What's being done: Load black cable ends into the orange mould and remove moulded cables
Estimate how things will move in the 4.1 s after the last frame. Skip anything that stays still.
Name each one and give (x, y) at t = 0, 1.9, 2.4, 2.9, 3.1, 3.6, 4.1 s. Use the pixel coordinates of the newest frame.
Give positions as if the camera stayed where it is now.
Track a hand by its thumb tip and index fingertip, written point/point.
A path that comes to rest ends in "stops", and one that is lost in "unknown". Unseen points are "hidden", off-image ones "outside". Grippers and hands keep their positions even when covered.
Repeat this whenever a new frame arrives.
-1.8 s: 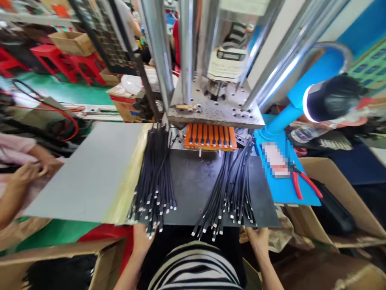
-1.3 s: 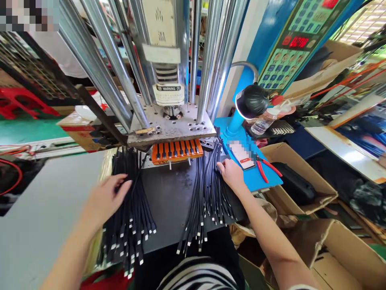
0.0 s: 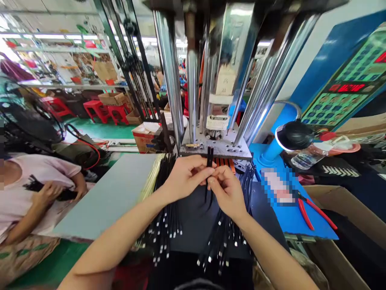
pair of black cables: (208, 176) hidden hidden hidden (177, 192) stops
right hand: (210, 177)/(212, 180) (253, 179)/(252, 183) (251, 180)/(250, 182) (250, 183)/(249, 188) (247, 185)/(246, 188) (247, 186)/(245, 189) (246, 184)/(246, 184)

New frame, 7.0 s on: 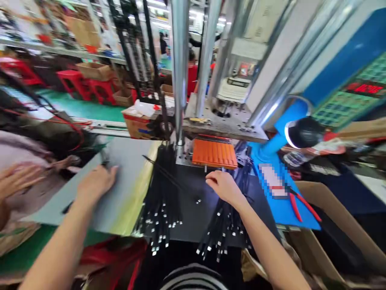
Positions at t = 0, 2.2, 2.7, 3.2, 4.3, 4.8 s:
pair of black cables: (174, 180) (197, 151) hidden hidden (201, 150) (201, 150)
left hand: (118, 168)/(102, 173) (206, 139)/(206, 134) unknown
right hand: (212, 177)/(209, 178) (238, 162)/(236, 162) (278, 193)/(274, 193) (317, 247)/(322, 249) (238, 158)/(242, 162) (241, 174)/(248, 173)

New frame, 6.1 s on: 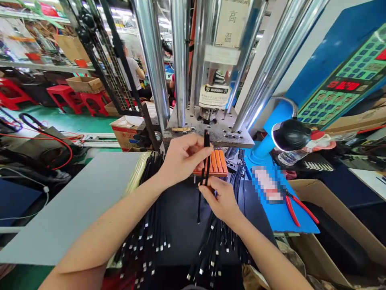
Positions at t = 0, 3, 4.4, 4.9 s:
pair of black cables: (204, 168) (201, 158) stops
pair of black cables: hidden (224, 178) (213, 170) (216, 161)
left hand: (217, 149)/(207, 153) (163, 148)/(161, 147) (208, 172)/(211, 170) (212, 171)/(214, 160)
right hand: (200, 185)/(204, 194) (221, 182)/(217, 183) (208, 152)/(210, 158) (211, 149)/(208, 147)

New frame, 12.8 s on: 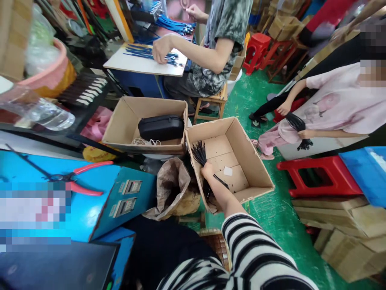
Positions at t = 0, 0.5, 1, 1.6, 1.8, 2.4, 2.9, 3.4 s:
bundle of black cables: (205, 168) (222, 164) hidden outside hidden hidden hidden hidden
right hand: (204, 169)/(206, 164) (213, 157)/(217, 156) unknown

